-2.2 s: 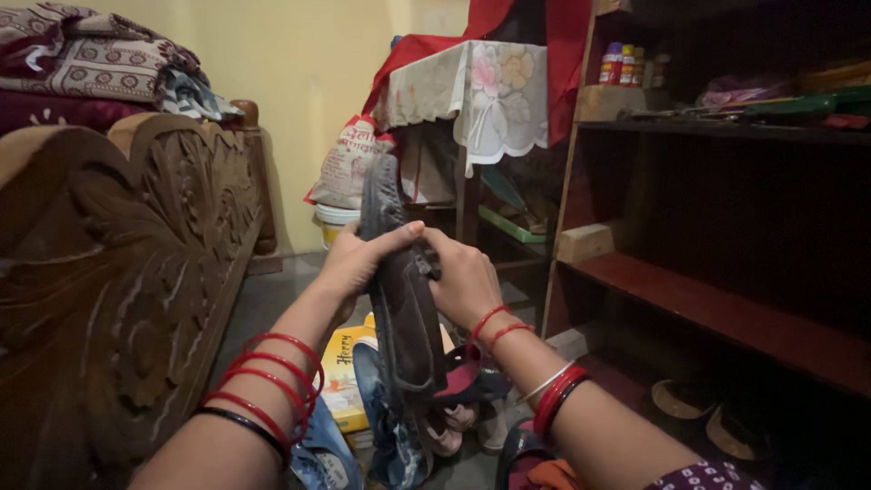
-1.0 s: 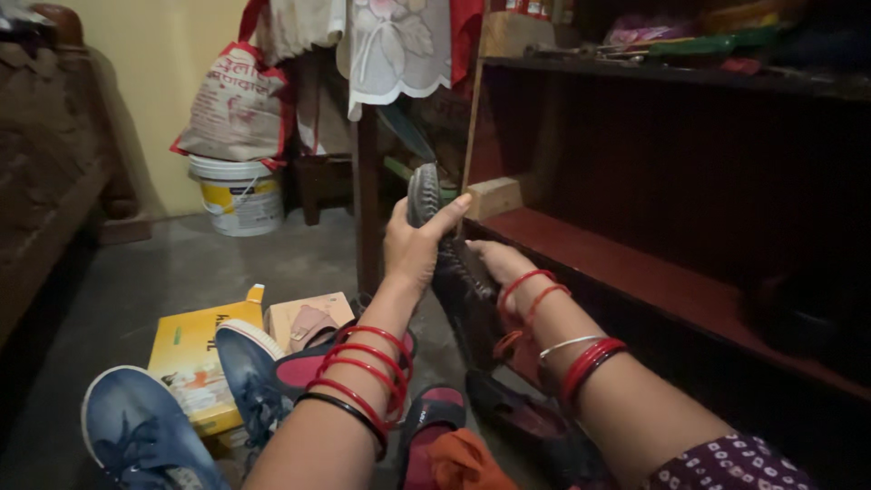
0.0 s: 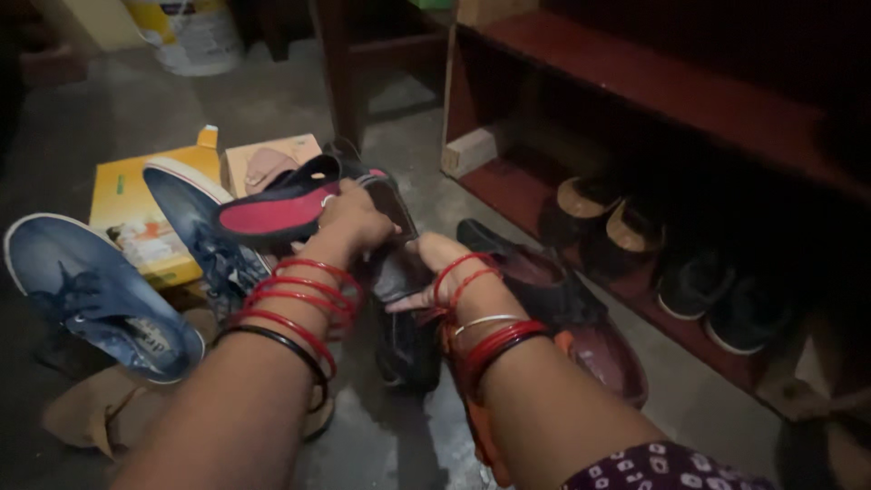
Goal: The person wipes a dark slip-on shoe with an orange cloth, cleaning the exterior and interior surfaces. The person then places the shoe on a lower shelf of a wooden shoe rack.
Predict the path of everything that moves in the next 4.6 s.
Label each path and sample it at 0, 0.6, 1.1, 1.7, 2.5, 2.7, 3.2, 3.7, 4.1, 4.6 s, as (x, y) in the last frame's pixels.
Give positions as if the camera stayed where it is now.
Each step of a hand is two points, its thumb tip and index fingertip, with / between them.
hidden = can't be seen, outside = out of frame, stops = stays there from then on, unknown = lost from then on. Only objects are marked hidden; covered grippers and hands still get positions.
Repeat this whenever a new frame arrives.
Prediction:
dark brown stitched loafer: (399, 279) (378, 308) stops
orange cloth: (479, 415) (487, 374) (480, 374) (534, 310) hidden hidden hidden (705, 333) (605, 367) (599, 383)
black slip-on shoe with maroon lining: (520, 269) (520, 269) (520, 269) (520, 269) (520, 269) (520, 269) (520, 269) (520, 269) (521, 287) (524, 308)
left hand: (399, 231)/(344, 189) (469, 258)/(453, 264) (468, 295)/(460, 294) (498, 226)/(504, 219) outside outside outside (636, 240)/(624, 231) (551, 311)/(538, 289) (566, 300)/(548, 283)
right hand: (413, 250)/(399, 253) (458, 297)/(465, 275) (461, 323)/(467, 323) (516, 191)/(503, 174) outside outside outside (692, 241)/(743, 172) (600, 291)/(628, 248) (582, 294)/(600, 251)

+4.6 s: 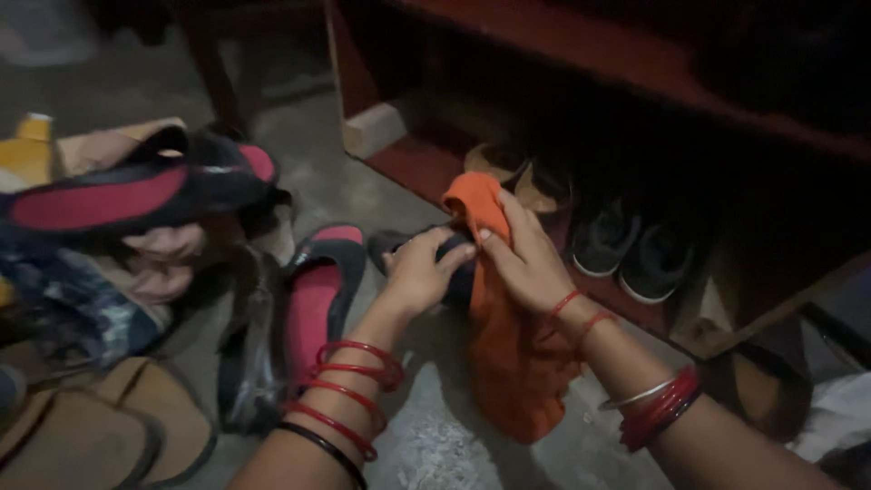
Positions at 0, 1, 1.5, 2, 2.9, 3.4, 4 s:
orange cloth: (506, 320) (419, 330) (411, 296) (435, 305) (423, 274) (440, 298) (422, 302)
black slip-on shoe with maroon lining: (433, 265) (352, 240) (362, 250) (403, 255) (370, 272) (380, 265) (364, 263)
left hand: (471, 245)/(453, 233) (298, 192)/(332, 199) (279, 177)/(365, 205) (366, 181)/(381, 187) (344, 193)/(361, 204) (344, 200)/(353, 220) (331, 211)/(334, 234)
right hand: (484, 232)/(498, 185) (372, 194)/(368, 195) (418, 211)/(396, 195) (458, 212)/(437, 199) (420, 176)/(414, 200) (444, 203)/(427, 211) (425, 214)/(398, 201)

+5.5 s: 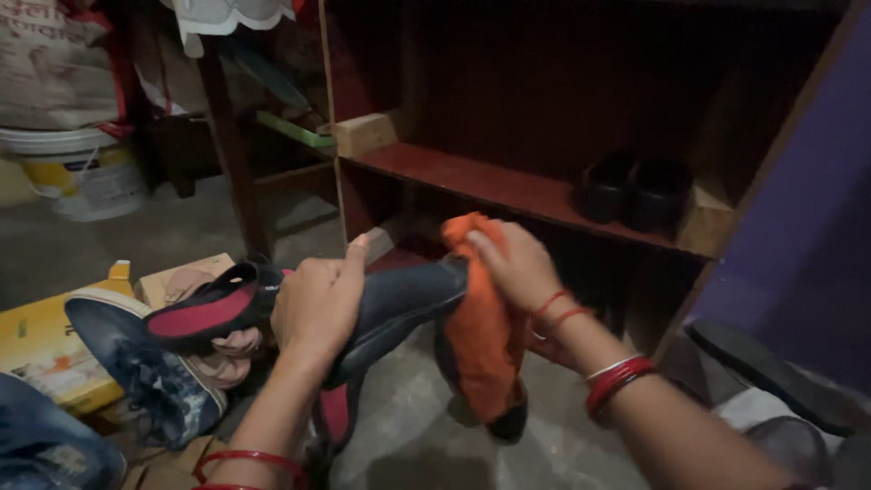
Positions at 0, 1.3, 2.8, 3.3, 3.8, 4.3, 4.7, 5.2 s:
orange cloth: (482, 320) (403, 194) (431, 135) (418, 152) (436, 163) (432, 174) (438, 184) (443, 159)
black slip-on shoe with maroon lining: (381, 310) (354, 220) (358, 132) (369, 153) (393, 170) (376, 144) (387, 137) (391, 140)
left hand: (362, 239)/(355, 285) (362, 162)/(353, 194) (329, 76)/(361, 65) (339, 105)/(378, 102) (359, 100)/(398, 97) (315, 92)/(380, 112) (308, 78)/(379, 115) (323, 81)/(382, 126)
right hand: (468, 234)/(471, 226) (384, 141)/(385, 116) (364, 109)/(373, 65) (404, 95)/(426, 69) (404, 112)/(407, 95) (384, 141)/(391, 113) (417, 116)/(429, 95) (407, 113)/(423, 95)

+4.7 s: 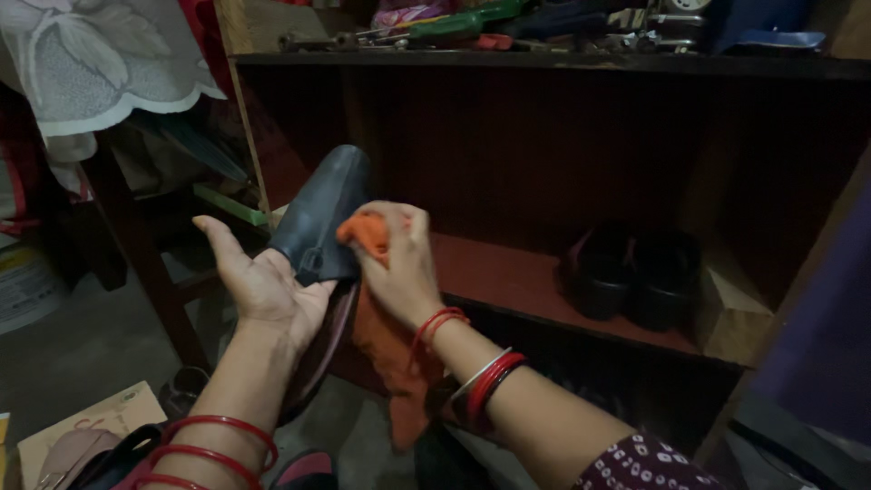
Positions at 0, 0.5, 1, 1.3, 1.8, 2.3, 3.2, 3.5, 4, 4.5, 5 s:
orange cloth: (388, 327) (392, 293) (407, 310) (377, 330) (406, 334) (349, 377) (432, 328) (436, 337) (437, 370) (379, 384) (364, 372)
black slip-on shoe with maroon lining: (320, 265) (327, 266) (331, 290) (295, 285) (338, 306) (290, 284) (334, 319) (319, 337) (292, 336) (299, 356) (299, 317)
left hand: (196, 221)/(314, 230) (220, 219)/(319, 241) (256, 217)/(312, 239) (235, 233)/(295, 230) (332, 263)/(347, 277) (240, 259)/(274, 266) (339, 264)/(355, 285) (270, 273)/(303, 304) (232, 240)/(323, 303) (258, 252)/(301, 270) (308, 224)/(348, 276)
right hand: (353, 245)/(369, 212) (341, 241)/(360, 217) (377, 225)/(390, 203) (321, 272)/(329, 239) (398, 205)/(411, 189) (345, 262)/(343, 267) (395, 231)/(412, 203) (375, 275)/(382, 254) (354, 295)/(361, 286) (305, 308)/(327, 285) (344, 254)/(342, 245)

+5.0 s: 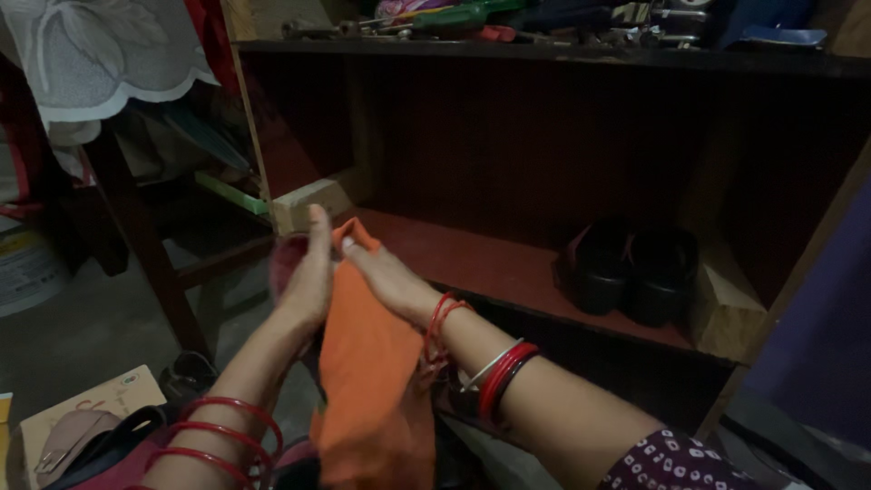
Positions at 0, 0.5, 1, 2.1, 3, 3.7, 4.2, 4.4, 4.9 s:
orange cloth: (370, 361) (379, 351) (382, 352) (396, 321) (402, 345) (391, 342) (389, 333) (380, 305) (412, 328)
black slip-on shoe with maroon lining: (306, 306) (334, 319) (321, 274) (350, 350) (353, 299) (338, 315) (328, 294) (339, 303) (346, 281)
left hand: (315, 213)/(354, 266) (382, 232)/(365, 289) (302, 212)/(330, 229) (333, 226)/(349, 232) (305, 208)/(343, 244) (313, 210)/(331, 256) (285, 214)/(318, 249) (284, 210)/(322, 244) (278, 200)/(322, 238)
right hand: (350, 243)/(347, 235) (393, 215)/(369, 235) (352, 228)/(349, 240) (374, 212)/(384, 189) (379, 226)/(370, 214) (346, 248)/(356, 247) (337, 234)/(327, 252) (332, 231)/(320, 238) (364, 211)/(346, 226)

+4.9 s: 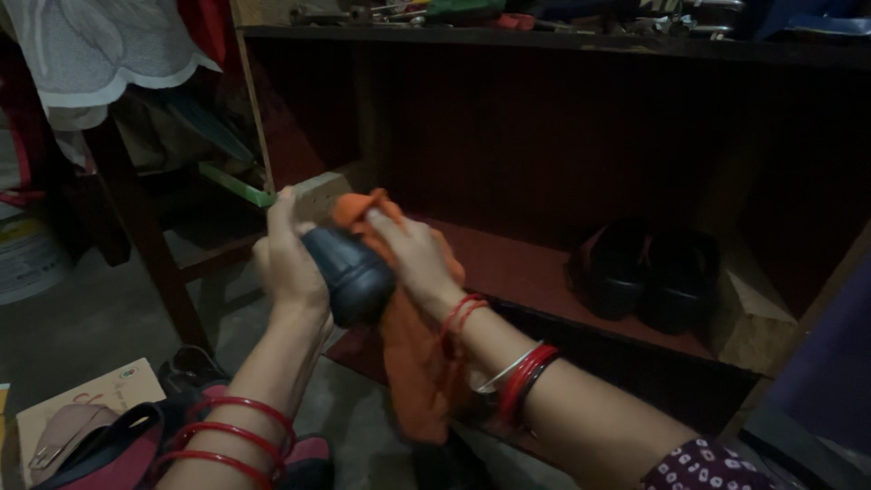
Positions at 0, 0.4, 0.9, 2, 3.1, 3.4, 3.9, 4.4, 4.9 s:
orange cloth: (415, 327) (380, 335) (434, 345) (395, 346) (406, 326) (409, 302) (389, 282) (423, 317) (376, 314)
black slip-on shoe with maroon lining: (348, 276) (335, 280) (365, 260) (371, 255) (318, 325) (319, 325) (334, 326) (352, 322) (323, 265)
left hand: (280, 189)/(325, 231) (272, 192)/(314, 230) (305, 172)/(331, 188) (331, 192)/(348, 216) (298, 231)/(309, 255) (305, 240)/(321, 276) (307, 237)/(330, 246) (343, 238)/(358, 274) (266, 223)/(298, 241)
right hand: (369, 203)/(350, 218) (359, 211)/(332, 226) (419, 221)/(402, 237) (390, 202)/(368, 219) (349, 269)/(370, 204) (371, 234)/(410, 172) (323, 261)/(326, 218) (434, 190)/(415, 208) (366, 207)/(355, 209)

